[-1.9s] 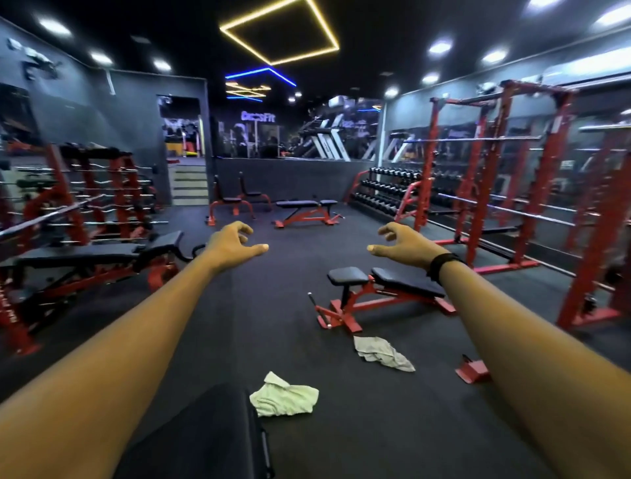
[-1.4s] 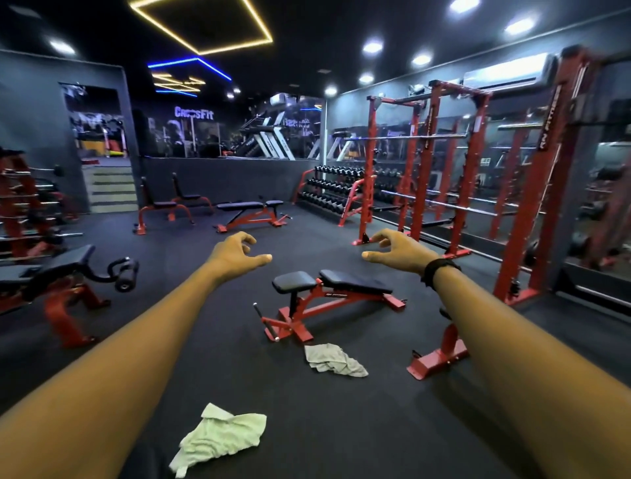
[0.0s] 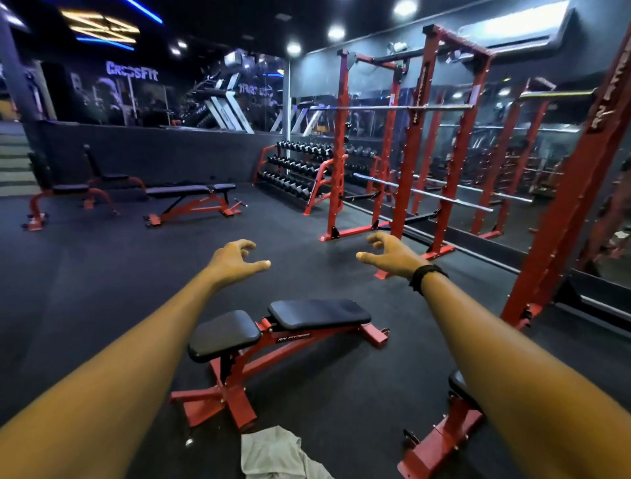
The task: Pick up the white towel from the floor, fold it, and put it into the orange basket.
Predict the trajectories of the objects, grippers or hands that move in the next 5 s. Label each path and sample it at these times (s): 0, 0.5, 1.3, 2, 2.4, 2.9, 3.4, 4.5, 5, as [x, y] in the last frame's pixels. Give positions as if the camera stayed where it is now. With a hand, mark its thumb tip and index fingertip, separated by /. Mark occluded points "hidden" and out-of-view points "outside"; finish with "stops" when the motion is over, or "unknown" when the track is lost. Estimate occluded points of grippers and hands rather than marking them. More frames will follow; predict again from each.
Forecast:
white towel: [279, 458] [279, 458] [279, 458] [279, 462] [282, 448] [294, 363] [291, 263] [127, 358] hidden
left hand: [271, 264]/[255, 249] [283, 261]/[271, 255] [278, 380]/[273, 379] [275, 435]/[271, 432] [274, 427]/[271, 425] [280, 319]/[276, 315] [265, 230]/[258, 225] outside unknown
right hand: [355, 255]/[365, 242] [325, 256]/[330, 249] [307, 383]/[311, 382] [297, 476]/[299, 464] [300, 437]/[301, 438] [299, 312]/[302, 315] [283, 215]/[287, 219] [30, 199]/[65, 209] unknown

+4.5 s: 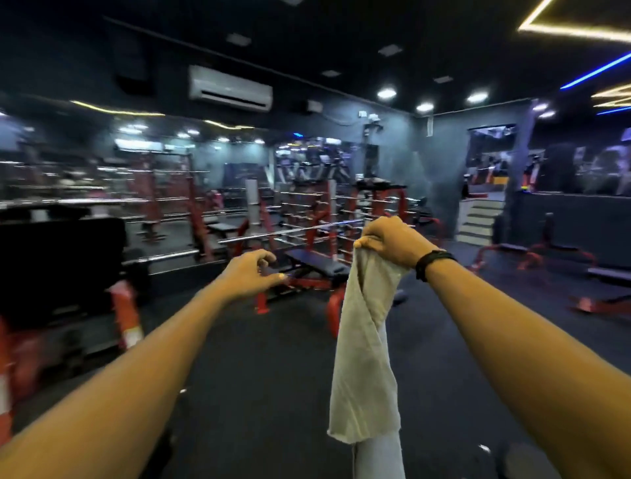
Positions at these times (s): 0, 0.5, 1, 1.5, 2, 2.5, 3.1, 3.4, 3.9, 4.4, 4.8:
white towel: [365, 370] [73, 404] outside outside outside outside outside outside outside outside outside
left hand: [275, 277]/[267, 262] outside outside outside outside outside outside outside outside outside outside
right hand: [348, 242]/[362, 252] [34, 265]/[66, 267] outside outside outside outside outside outside outside outside outside

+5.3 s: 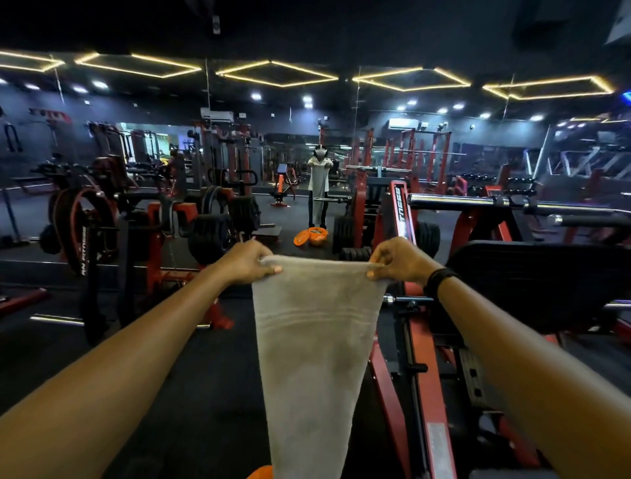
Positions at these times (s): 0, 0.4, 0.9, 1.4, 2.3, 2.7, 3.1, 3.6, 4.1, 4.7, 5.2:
white towel: [314, 365] [324, 291] [316, 338] [299, 345] [302, 355] [307, 361] [304, 286] [308, 309] [300, 329] [308, 318] [300, 319]
left hand: [280, 268]/[275, 273] [289, 273]/[298, 264] [272, 248]/[282, 246] [273, 276]/[273, 262] [267, 272]/[256, 251] [271, 281]/[257, 283] [281, 247]/[283, 242] [266, 263]/[265, 263] [262, 285]/[258, 272] [263, 300]/[262, 307] [259, 322]/[259, 305]
right hand: [367, 279]/[373, 270] [351, 271]/[343, 261] [355, 259]/[349, 253] [349, 266]/[341, 256] [355, 272]/[357, 248] [359, 278]/[367, 281] [354, 257]/[349, 251] [352, 260]/[348, 266] [350, 289]/[358, 282] [349, 285]/[349, 285] [349, 314]/[351, 303]

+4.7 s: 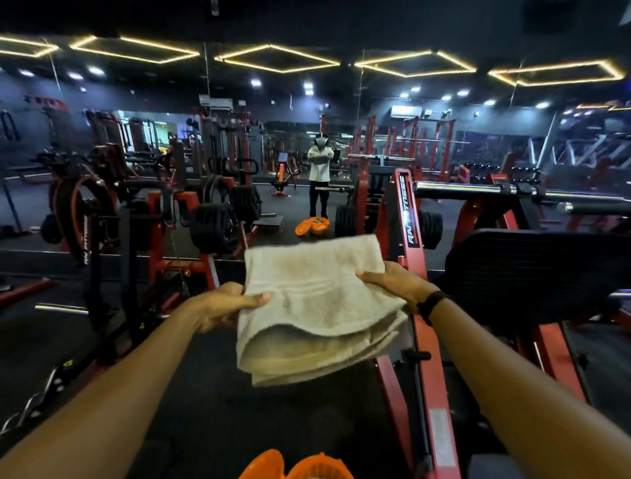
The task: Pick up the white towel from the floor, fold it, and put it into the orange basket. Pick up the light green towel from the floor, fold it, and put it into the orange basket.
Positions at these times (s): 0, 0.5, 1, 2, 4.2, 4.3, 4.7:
white towel: [315, 306] [307, 307] [326, 287] [364, 387] outside outside outside
left hand: [270, 287]/[269, 295] [267, 309]/[266, 293] [272, 276]/[266, 273] [291, 368]/[284, 358] outside outside [324, 466]/[327, 444]
right hand: [358, 273]/[357, 273] [358, 301]/[359, 291] [358, 248]/[359, 234] [358, 357]/[367, 346] outside outside outside/[344, 460]

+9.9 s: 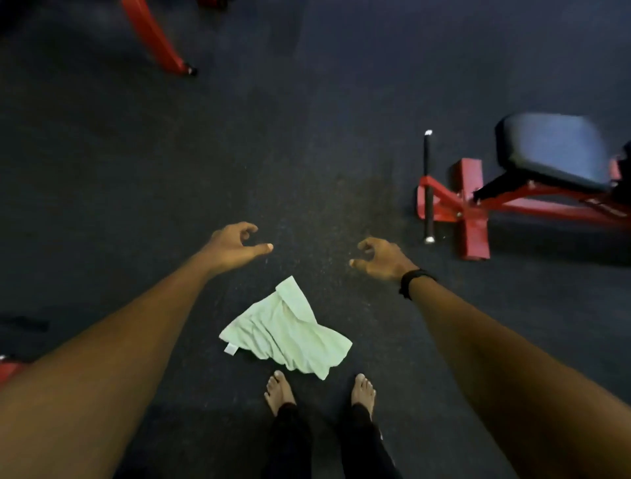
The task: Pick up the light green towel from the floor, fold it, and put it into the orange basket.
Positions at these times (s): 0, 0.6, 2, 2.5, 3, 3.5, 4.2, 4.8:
light green towel: [286, 334] [286, 334] [265, 40] hidden hidden hidden hidden hidden
left hand: [274, 247]/[259, 232] [289, 305]/[281, 298] outside unknown
right hand: [350, 264]/[360, 251] [331, 323]/[333, 319] outside unknown

